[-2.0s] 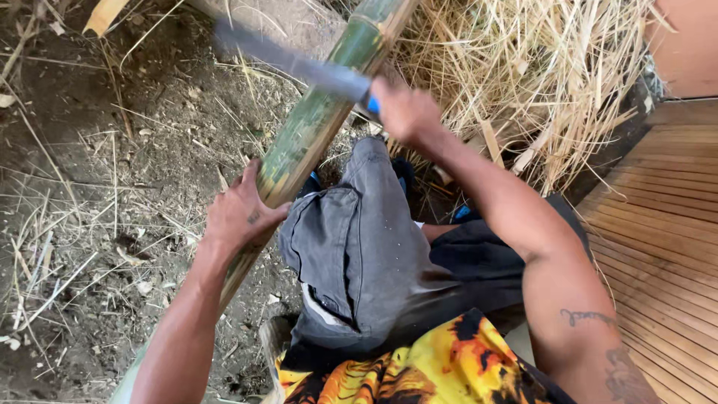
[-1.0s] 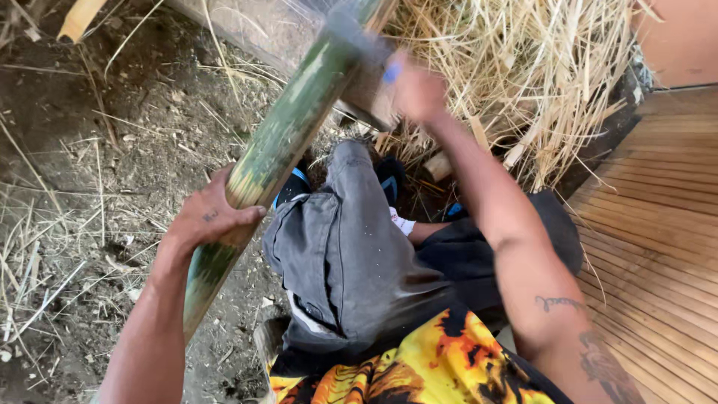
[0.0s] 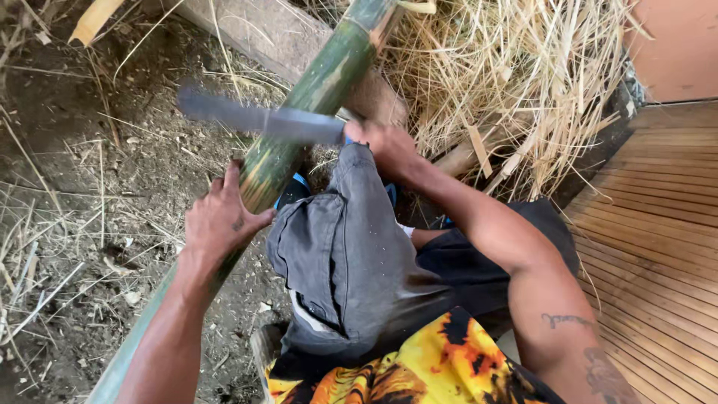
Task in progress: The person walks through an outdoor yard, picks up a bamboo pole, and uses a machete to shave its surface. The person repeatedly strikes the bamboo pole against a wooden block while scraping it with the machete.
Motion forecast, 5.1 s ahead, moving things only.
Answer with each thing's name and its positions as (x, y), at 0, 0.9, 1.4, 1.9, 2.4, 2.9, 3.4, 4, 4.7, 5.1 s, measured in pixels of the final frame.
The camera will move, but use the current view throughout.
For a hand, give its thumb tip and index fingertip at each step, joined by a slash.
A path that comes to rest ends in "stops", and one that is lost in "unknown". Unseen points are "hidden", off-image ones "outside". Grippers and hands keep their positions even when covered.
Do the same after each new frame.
green bamboo pole: (269, 171) (279, 167) (284, 163) (288, 170) (289, 170) (291, 172) (277, 175) (259, 164) (264, 131) (243, 188)
machete with blue handle: (280, 122) (416, 12) (429, 6) (378, 37) (382, 25) (402, 20) (391, 33) (426, 48) (414, 39) (388, 31)
left hand: (274, 218)/(233, 161) (284, 215)/(243, 163) (259, 198)/(247, 160) (278, 220)/(251, 165) (277, 225)/(249, 166) (263, 220)/(253, 169) (276, 223)/(244, 166) (257, 199)/(240, 145) (271, 170)/(234, 122) (249, 240)/(203, 196)
right hand: (366, 124)/(370, 114) (435, 53)/(435, 40) (441, 57)/(441, 40) (412, 92)/(413, 79) (421, 73)/(421, 60) (438, 78)/(436, 58) (442, 72)/(440, 64) (411, 101)/(426, 86) (411, 109)/(426, 99) (403, 94)/(419, 71)

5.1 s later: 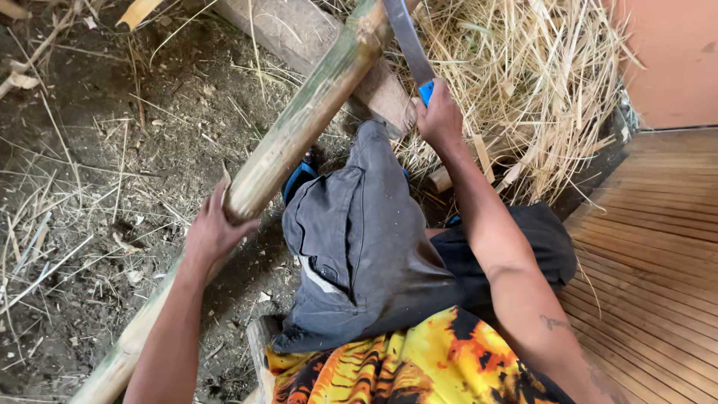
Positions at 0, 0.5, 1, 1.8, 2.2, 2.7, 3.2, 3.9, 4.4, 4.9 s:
green bamboo pole: (260, 177) (277, 166) (280, 166) (284, 164) (284, 162) (288, 167) (281, 168) (281, 164) (278, 161) (276, 159)
machete with blue handle: (408, 43) (289, 132) (345, 111) (336, 70) outside (440, 30) (438, 34) (316, 79) (333, 74) (344, 52)
left hand: (261, 228)/(221, 182) (285, 197)/(252, 159) (285, 201)/(250, 161) (288, 199)/(249, 157) (288, 199)/(250, 156) (291, 210)/(256, 162) (291, 200)/(250, 158) (291, 194)/(253, 158) (286, 189)/(249, 156) (283, 187)/(245, 152)
right hand: (418, 101)/(434, 80) (353, 108)/(368, 92) (399, 87)/(414, 88) (390, 97)/(409, 89) outside/(532, 12) (451, 73)/(474, 69) (447, 80)/(468, 69) (352, 126)/(372, 121) (376, 103)/(399, 103) (372, 101)/(391, 97)

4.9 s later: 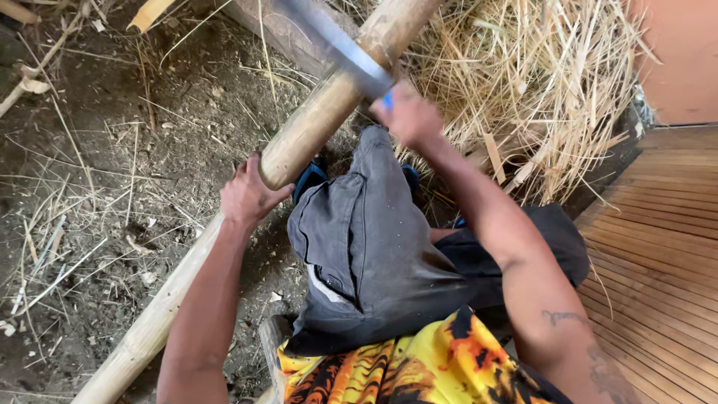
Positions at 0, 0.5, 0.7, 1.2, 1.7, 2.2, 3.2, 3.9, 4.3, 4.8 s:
green bamboo pole: (283, 160) (278, 154) (274, 157) (281, 156) (283, 157) (281, 154) (294, 159) (294, 153) (293, 153) (293, 147)
machete with blue handle: (350, 54) (360, 32) (301, 128) (415, 28) (349, 88) (364, 71) (405, 25) (386, 28) (402, 28) outside
left hand: (291, 189)/(253, 155) (285, 185)/(249, 156) (283, 184)/(247, 153) (285, 185)/(261, 153) (292, 188)/(249, 146) (291, 181)/(251, 143) (301, 193)/(270, 149) (305, 184)/(266, 147) (302, 178)/(267, 144) (301, 177)/(265, 141)
right hand: (379, 103)/(398, 98) (381, 80)/(400, 87) (373, 97)/(394, 99) (426, 70)/(449, 71) (399, 91)/(418, 90) (392, 88)/(408, 89) (412, 65)/(435, 67) (407, 70)/(427, 76) (413, 65)/(436, 70) (479, 27)/(487, 43)

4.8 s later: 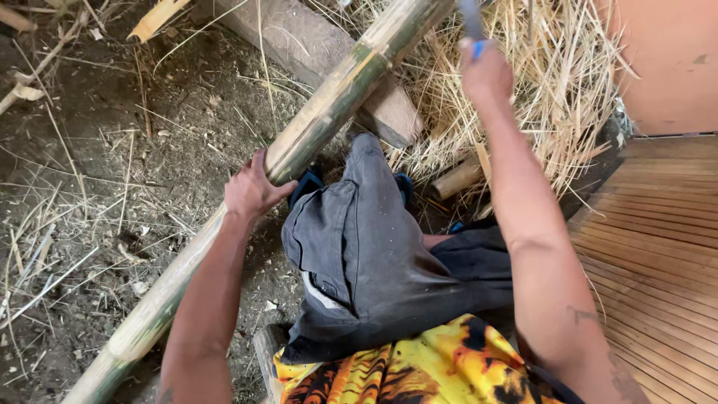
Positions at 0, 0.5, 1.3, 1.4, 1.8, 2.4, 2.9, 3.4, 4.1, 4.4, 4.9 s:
green bamboo pole: (287, 157) (283, 159) (295, 174) (297, 171) (297, 172) (292, 172) (294, 166) (286, 173) (287, 164) (283, 161) (282, 154)
machete with blue handle: (471, 18) (455, 22) (417, 45) (417, 44) (353, 113) (376, 61) (425, 31) (300, 149) (421, 29) (305, 96) (398, 25)
left hand: (295, 186)/(259, 152) (289, 185)/(258, 155) (296, 197)/(278, 165) (301, 202)/(270, 161) (297, 188)/(269, 164) (303, 194)/(265, 161) (302, 197)/(262, 161) (301, 198)/(255, 162) (298, 188)/(258, 154) (291, 188)/(255, 156) (297, 189)/(252, 142)
right hand: (465, 45)/(473, 60) (444, 44)/(453, 58) (420, 73)/(443, 76) (423, 78)/(445, 81) (386, 120)/(408, 120) (393, 98)/(416, 101) (428, 63)/(447, 73) (362, 135)/(381, 127) (410, 65)/(426, 69) (346, 128)/(369, 115) (401, 54)/(422, 64)

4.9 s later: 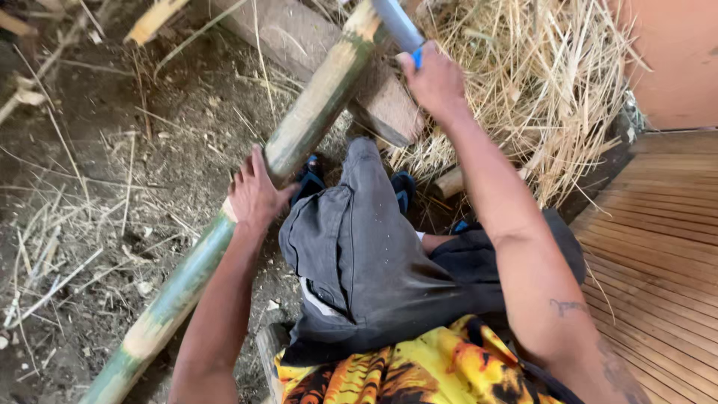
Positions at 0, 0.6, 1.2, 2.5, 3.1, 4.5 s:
green bamboo pole: (283, 155) (277, 152) (271, 149) (272, 175) (288, 172) (294, 167)
machete with blue handle: (397, 22) (367, 23) (369, 24) (416, 51) (297, 128) (332, 127)
left hand: (298, 190)/(252, 144) (289, 179)/(247, 149) (282, 177)/(245, 156) (254, 226)/(221, 178) (290, 204)/(265, 171) (304, 199)/(267, 159)
right hand: (400, 52)/(422, 62) (380, 57)/(404, 62) (394, 60)/(412, 62) (424, 110)/(447, 100) (358, 147)/(372, 140) (386, 145)/(398, 136)

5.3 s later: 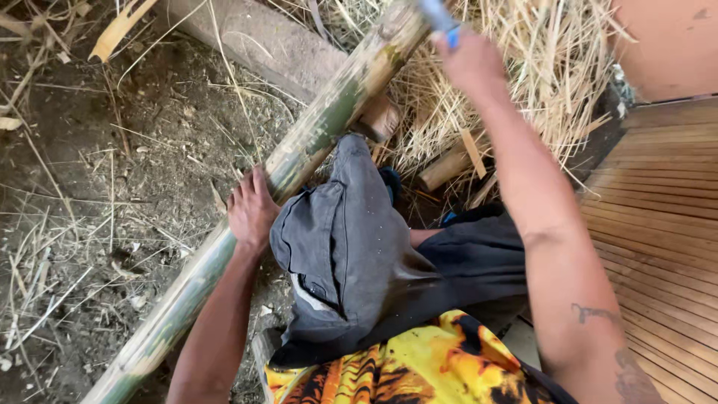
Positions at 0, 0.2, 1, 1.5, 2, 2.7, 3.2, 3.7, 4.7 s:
green bamboo pole: (283, 172) (285, 177) (295, 167) (296, 165) (278, 156) (265, 161) (270, 156) (270, 152) (238, 151)
machete with blue handle: (435, 13) (313, 128) (372, 38) (445, 15) (473, 44) (375, 36) (382, 28) (360, 37) (316, 54)
left hand: (296, 192)/(255, 163) (295, 196)/(257, 171) (295, 190)/(265, 164) (288, 190)/(269, 164) (278, 195)/(247, 140) (275, 193)/(241, 151) (278, 187)/(248, 150) (276, 182)/(247, 148) (253, 172)/(207, 145)
right hand: (434, 35)/(452, 49) (374, 119)/(394, 118) (402, 78)/(423, 78) (467, 50)/(494, 56) (472, 93)/(480, 100) (393, 79)/(409, 83) (393, 58)/(417, 63) (455, 14)/(458, 31) (352, 52)/(366, 47)

